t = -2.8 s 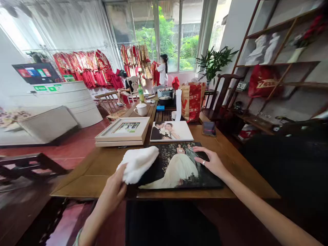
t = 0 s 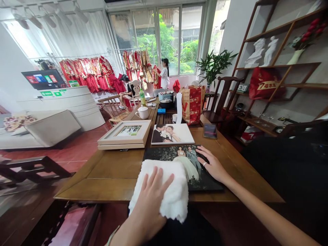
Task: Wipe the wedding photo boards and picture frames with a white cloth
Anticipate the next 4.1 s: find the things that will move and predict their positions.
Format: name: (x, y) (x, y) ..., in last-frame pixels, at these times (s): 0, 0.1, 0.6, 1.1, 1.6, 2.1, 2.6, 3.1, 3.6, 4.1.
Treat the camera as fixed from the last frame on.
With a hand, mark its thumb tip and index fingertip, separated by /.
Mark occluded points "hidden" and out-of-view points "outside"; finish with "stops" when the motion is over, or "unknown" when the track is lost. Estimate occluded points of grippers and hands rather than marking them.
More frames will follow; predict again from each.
white cloth: (161, 188) (162, 178) (161, 171) (160, 154) (159, 188) (167, 156) (179, 164) (187, 185) (189, 169) (184, 169)
left hand: (156, 212)/(172, 176) (160, 199)/(172, 169) (159, 188)/(171, 162) (164, 162)/(167, 148) (148, 214)/(168, 177) (172, 168)/(175, 148) (185, 181)/(186, 155) (197, 211)/(198, 173) (202, 181)/(195, 156) (195, 184)/(189, 158)
right hand: (198, 157)/(194, 150) (198, 157)/(194, 149) (198, 157)/(194, 149) (198, 157)/(194, 149) (198, 157)/(194, 149) (198, 157)/(194, 150) (199, 157)/(194, 150) (201, 153)/(195, 149) (203, 153)/(196, 147) (199, 155)/(195, 149)

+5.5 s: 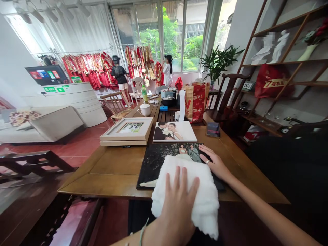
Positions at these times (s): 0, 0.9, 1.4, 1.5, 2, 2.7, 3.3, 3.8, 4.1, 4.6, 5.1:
white cloth: (186, 191) (175, 192) (156, 162) (156, 173) (166, 158) (165, 173) (166, 177) (166, 156) (175, 173) (172, 152) (180, 183)
left hand: (195, 222)/(198, 180) (174, 220)/(187, 182) (151, 178)/(165, 155) (151, 196)/(167, 165) (166, 169)/(174, 151) (159, 192)/(174, 165) (161, 202)/(175, 168) (170, 169)/(174, 149) (174, 195)/(186, 165) (174, 163)/(180, 144) (177, 214)/(187, 174)

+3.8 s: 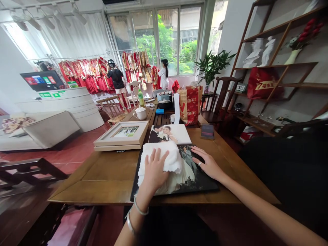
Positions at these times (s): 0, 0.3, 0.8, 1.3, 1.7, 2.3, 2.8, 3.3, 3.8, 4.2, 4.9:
white cloth: (159, 160) (168, 177) (166, 156) (172, 188) (163, 156) (161, 176) (163, 176) (164, 158) (162, 185) (160, 157) (160, 173)
left hand: (163, 173)/(168, 153) (167, 199)/(179, 169) (168, 166)/(173, 148) (168, 219)/(180, 178) (165, 166)/(170, 149) (157, 197)/(168, 168) (162, 198)/(170, 166) (166, 168)/(170, 151) (154, 214)/(169, 174) (162, 169)/(166, 150) (158, 198)/(168, 167)

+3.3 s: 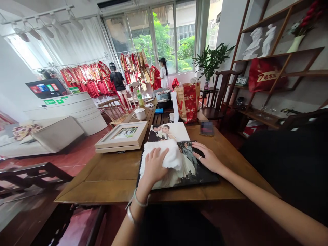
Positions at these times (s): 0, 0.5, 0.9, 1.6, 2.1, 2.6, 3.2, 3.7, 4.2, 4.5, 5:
white cloth: (161, 156) (160, 183) (159, 156) (158, 171) (148, 176) (154, 156) (160, 189) (159, 154) (169, 173) (165, 157) (173, 171)
left hand: (164, 166)/(167, 150) (152, 211)/(166, 173) (161, 167)/(164, 149) (156, 196)/(165, 166) (143, 198)/(154, 166) (158, 167)/(159, 149) (151, 220)/(166, 177) (161, 166)/(164, 148) (166, 193)/(177, 164) (166, 171)/(171, 149) (175, 190)/(182, 161)

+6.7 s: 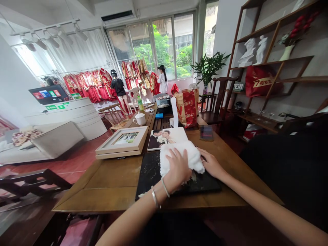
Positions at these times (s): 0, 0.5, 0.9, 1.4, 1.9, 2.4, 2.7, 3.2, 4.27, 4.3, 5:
white cloth: (180, 159) (186, 193) (176, 160) (178, 185) (171, 154) (178, 193) (175, 160) (174, 195) (155, 160) (155, 160) (153, 162)
left hand: (190, 168)/(185, 150) (193, 221)/(193, 178) (185, 173)/(180, 151) (184, 209)/(185, 172) (178, 163)/(176, 146) (180, 223)/(186, 181) (180, 172)/(181, 151) (175, 221)/(183, 182) (156, 173)/(163, 155) (155, 171)/(162, 154) (154, 173)/(159, 155)

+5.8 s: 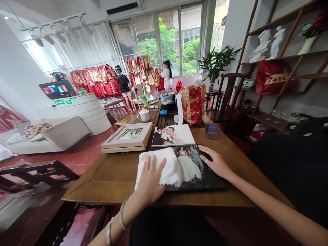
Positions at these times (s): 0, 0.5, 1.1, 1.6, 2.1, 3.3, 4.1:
white cloth: (158, 169) (161, 171) (165, 155) (166, 175) (162, 157) (178, 190) (190, 183)
left hand: (157, 187)/(164, 161) (158, 193)/(167, 163) (169, 165)/(173, 148) (162, 195)/(176, 166) (169, 166)/(169, 154) (179, 220)/(189, 179) (198, 207)/(201, 171)

